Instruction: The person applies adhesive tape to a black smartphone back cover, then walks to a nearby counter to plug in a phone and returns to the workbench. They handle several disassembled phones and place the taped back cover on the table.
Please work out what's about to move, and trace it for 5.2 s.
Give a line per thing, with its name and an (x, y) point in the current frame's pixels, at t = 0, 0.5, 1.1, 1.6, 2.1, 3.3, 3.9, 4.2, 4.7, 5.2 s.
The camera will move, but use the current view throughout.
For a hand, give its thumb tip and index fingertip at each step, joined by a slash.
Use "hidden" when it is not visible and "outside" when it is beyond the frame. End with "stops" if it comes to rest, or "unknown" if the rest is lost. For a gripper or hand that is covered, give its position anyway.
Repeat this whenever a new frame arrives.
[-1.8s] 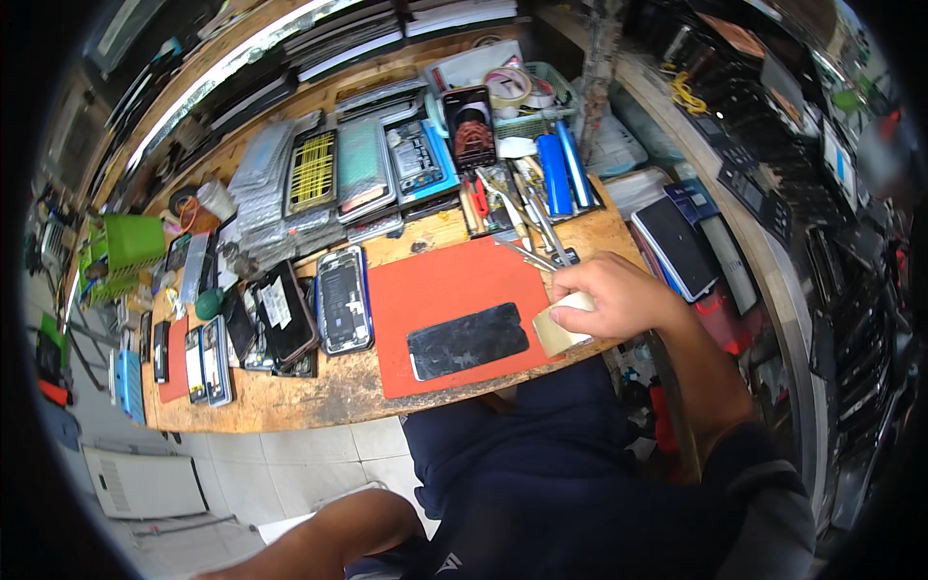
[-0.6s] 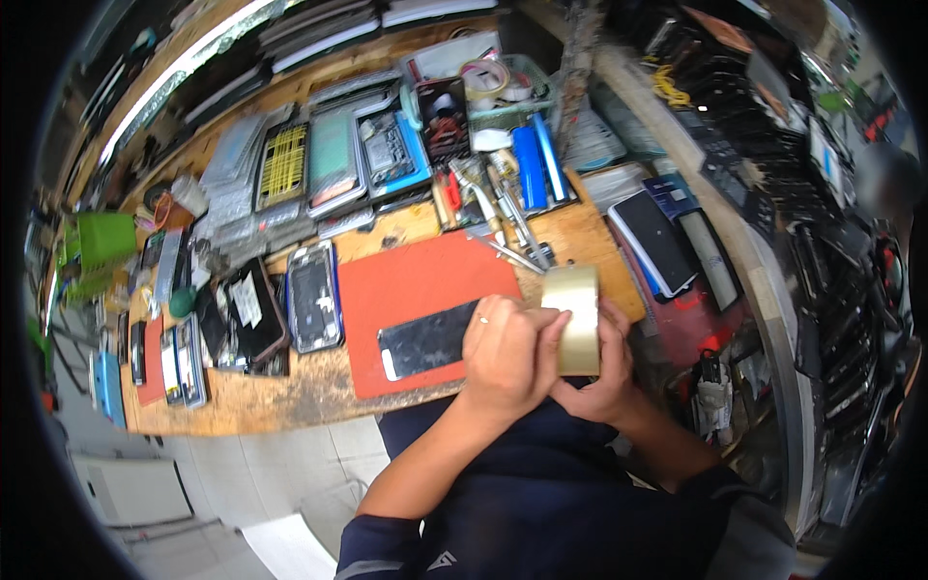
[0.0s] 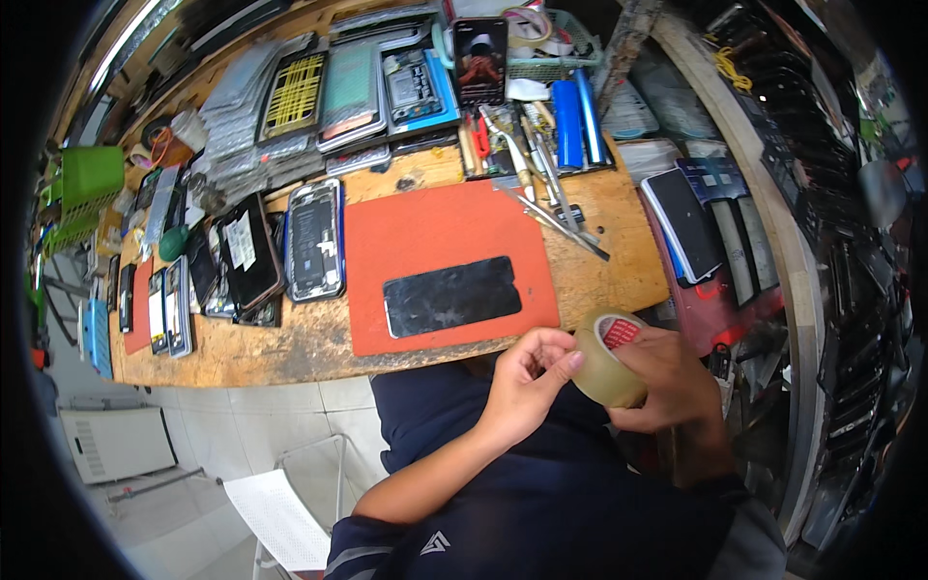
roll of clear adhesive tape: (610, 357) (592, 347) (598, 332) (595, 339) (581, 345) (585, 338) (583, 336) (585, 335) (588, 336) (579, 338)
left hand: (577, 355)/(571, 343) (551, 334)/(541, 333) (560, 313)/(553, 314) (566, 301)/(553, 299) (548, 321)/(544, 317) (548, 303)/(536, 309) (547, 300)/(532, 310) (549, 298)/(535, 306) (552, 296)/(538, 304) (537, 293)/(528, 302)
right hand: (615, 404)/(624, 379) (587, 399)/(592, 359) (584, 389)/(596, 342) (580, 387)/(585, 324) (571, 400)/(576, 351) (568, 391)/(576, 336) (569, 385)/(574, 326) (568, 384)/(575, 325) (566, 389)/(580, 335) (570, 377)/(584, 336)

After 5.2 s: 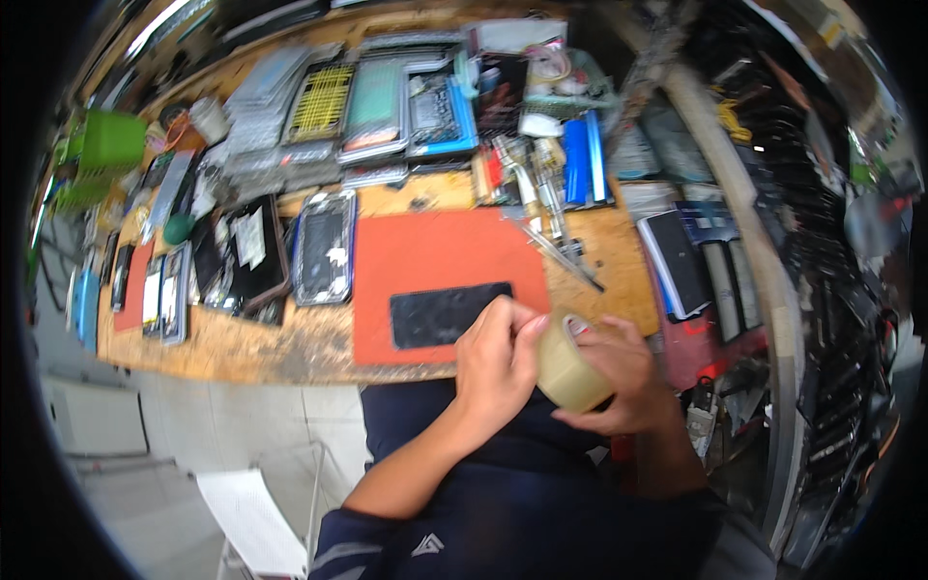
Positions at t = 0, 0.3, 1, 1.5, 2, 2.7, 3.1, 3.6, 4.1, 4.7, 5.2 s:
roll of clear adhesive tape: (573, 362) (597, 328) (649, 291) (658, 295) (655, 294) (651, 293) (648, 292) (640, 292) stops
left hand: (536, 318)/(526, 326) (375, 301)/(382, 313) (320, 332)/(317, 338) (335, 335)/(331, 342) (335, 338)/(329, 342) (330, 341)/(304, 345) (430, 361)/(381, 309) (592, 378)/(566, 307) (438, 369)/(382, 321) (534, 355)/(509, 293) (384, 352)/(343, 312)
right hand: (562, 399)/(577, 361) (616, 359)/(621, 323) (672, 308)/(659, 272) (683, 313)/(669, 275) (672, 313)/(663, 275) (661, 314)/(661, 276) (658, 309)/(654, 279) (648, 304)/(648, 277) (638, 320)/(630, 252) (578, 271)/(594, 247) (579, 267)/(587, 242)

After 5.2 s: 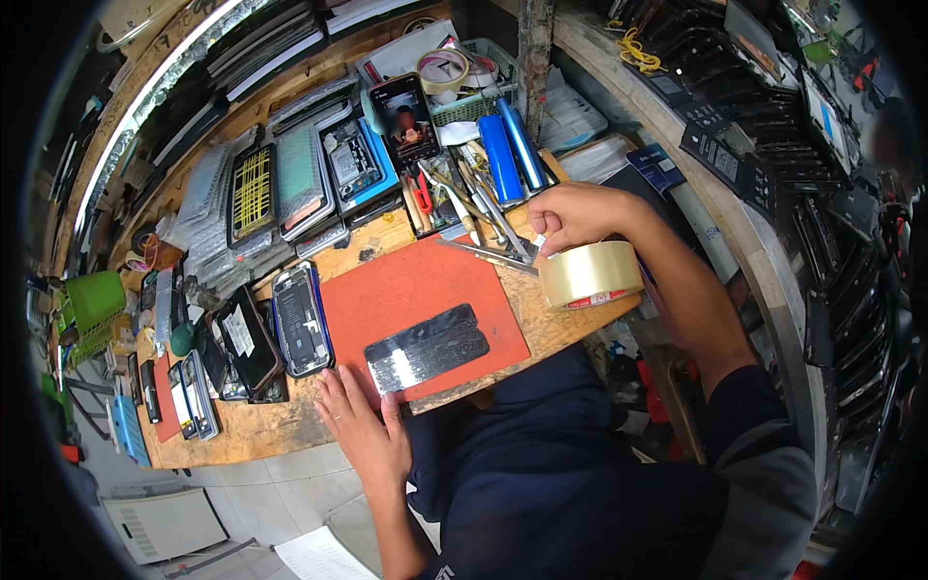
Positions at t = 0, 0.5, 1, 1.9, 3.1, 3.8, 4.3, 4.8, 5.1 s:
small razor blade: (539, 242) (568, 168) (441, 347) (386, 360) (409, 360) (374, 374) (403, 376) (392, 391) (403, 357)
left hand: (383, 395)/(338, 370) (350, 386)/(335, 379) (354, 378)/(342, 382) (362, 367)/(357, 375) (333, 374)/(336, 384) (285, 452)/(289, 441) (302, 403)/(307, 396) (351, 415)/(347, 413) (402, 391)/(393, 385)
right hand: (546, 258)/(546, 229) (570, 187)/(569, 176) (467, 343)/(454, 337) (393, 367)/(389, 354) (422, 363)/(419, 354) (390, 388)/(391, 383) (425, 385)/(421, 386) (410, 408)/(410, 406) (415, 369)/(421, 368)

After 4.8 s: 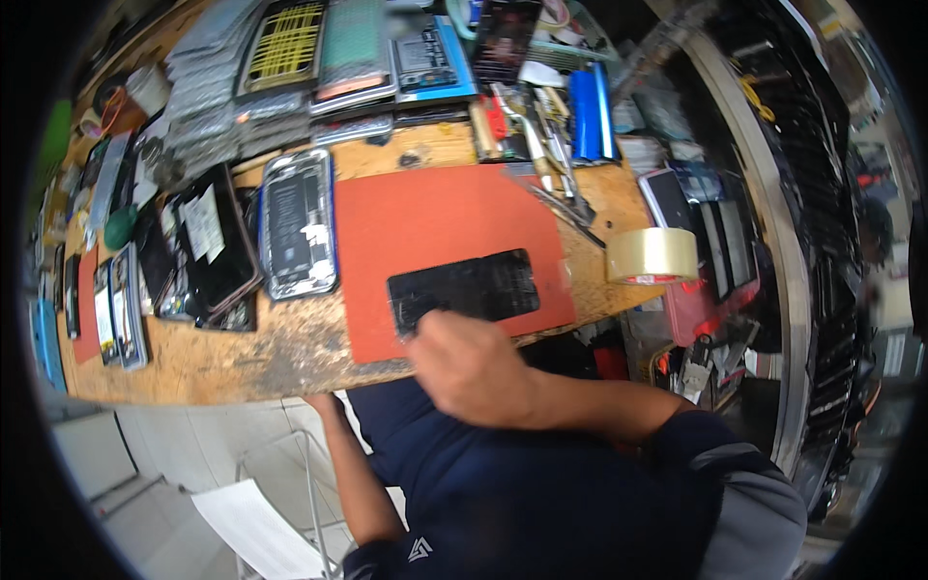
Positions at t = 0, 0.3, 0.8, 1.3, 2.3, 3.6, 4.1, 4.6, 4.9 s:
small razor blade: (406, 336) (433, 294) (481, 296) (539, 264) (522, 305) (436, 294) (475, 279) (504, 285) (544, 290)
left hand: (297, 352)/(290, 348) (360, 332)/(348, 323) (357, 318)/(345, 312) (357, 320)/(346, 313) (360, 321)/(350, 314) stops
right hand: (424, 360)/(428, 358) (438, 313)/(449, 313) (480, 322)/(491, 327) (529, 284)/(537, 282) (522, 317)/(522, 308) (439, 320)/(436, 312) (474, 306)/(479, 309) (497, 310)/(503, 312) (538, 311)/(538, 300)

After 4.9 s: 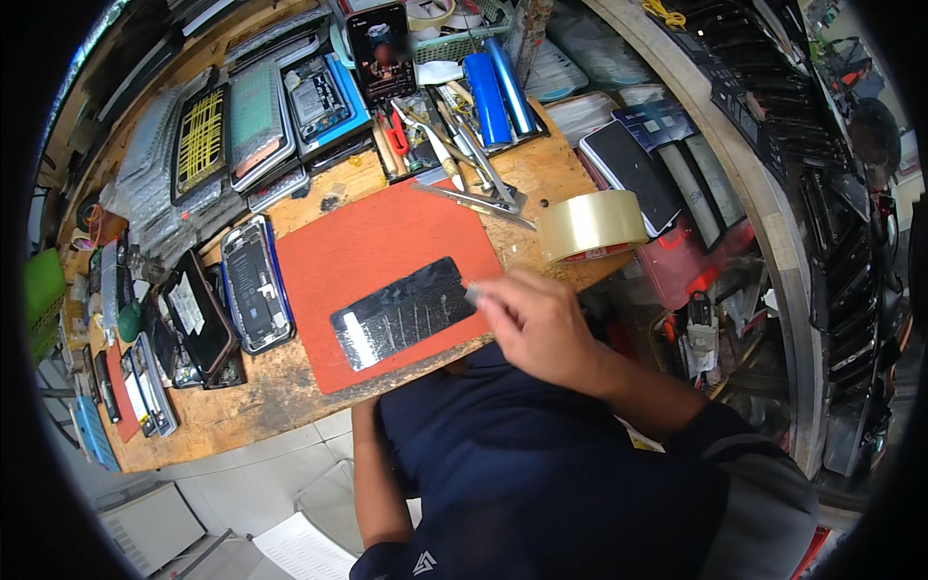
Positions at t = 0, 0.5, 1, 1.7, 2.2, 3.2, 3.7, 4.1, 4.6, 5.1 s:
roll of clear adhesive tape: (592, 226) (592, 226) (592, 226) (582, 229) (602, 275) (644, 309) (639, 345) (533, 377) (608, 243) (605, 248)
small razor blade: (471, 294) (465, 272) (469, 255) (368, 242) stops
left hand: (368, 347)/(360, 342) (370, 352)/(363, 348) (425, 383)/(421, 374) (343, 223)/(330, 234) (436, 280)/(423, 273) (518, 302)/(502, 248) (491, 344)/(483, 339) (306, 411)/(315, 409) (295, 349)/(279, 344) (307, 346)/(255, 349)
right hand: (482, 313)/(480, 302) (474, 280)/(471, 268) (482, 270)/(478, 259) (591, 183)/(591, 172) (610, 253)/(623, 262) (675, 294)/(673, 293) (687, 371)/(673, 342) (574, 410)/(556, 356) (630, 227)/(618, 208) (618, 226)/(614, 209)

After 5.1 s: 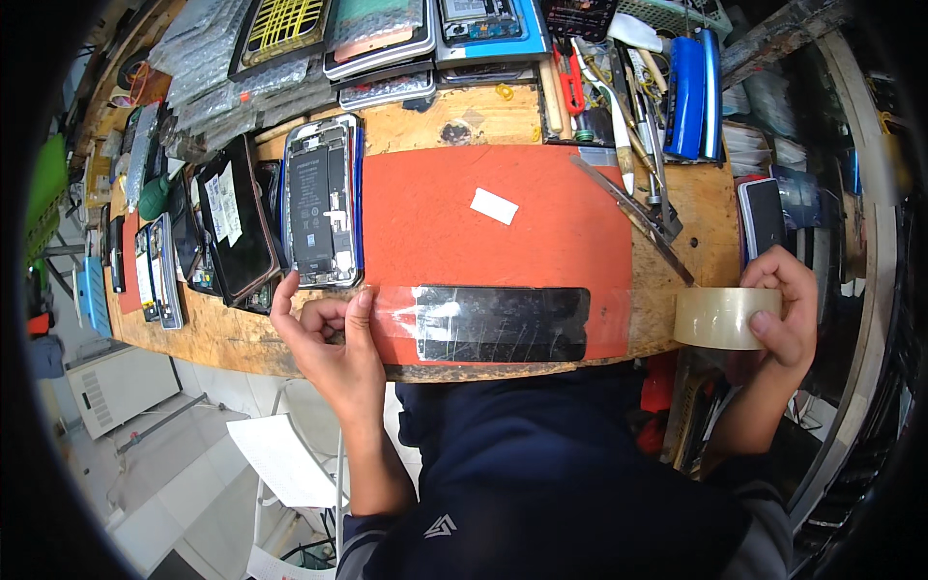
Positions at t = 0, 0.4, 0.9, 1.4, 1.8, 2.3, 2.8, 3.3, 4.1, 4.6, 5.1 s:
roll of clear adhesive tape: (725, 319) (725, 320) (724, 321) (716, 323) (708, 326) (714, 320) (722, 291) (737, 303) (744, 309) stops
small razor blade: (494, 206) (494, 206) (494, 206) (494, 206) (494, 206) (494, 206) (494, 206) (502, 207) (521, 356) (515, 309) (522, 295)
left hand: (366, 288)/(299, 272) (367, 287)/(300, 272) (337, 310)/(293, 277) (623, 369)/(581, 278) (538, 362)/(508, 279) (550, 361)/(527, 283) (442, 336)/(399, 275) (492, 214)/(496, 186) (507, 321)/(499, 315) (433, 295)/(408, 281) (426, 292)/(410, 285)
right hand: (755, 318)/(751, 285) (755, 319)/(751, 286) (748, 323)/(746, 290) (722, 330)/(727, 296) (695, 335)/(715, 299) (713, 324)/(722, 290) (734, 289)/(732, 269) (745, 302)/(749, 282) (534, 348)/(529, 327) (525, 321)/(530, 311) (528, 302)/(531, 291)

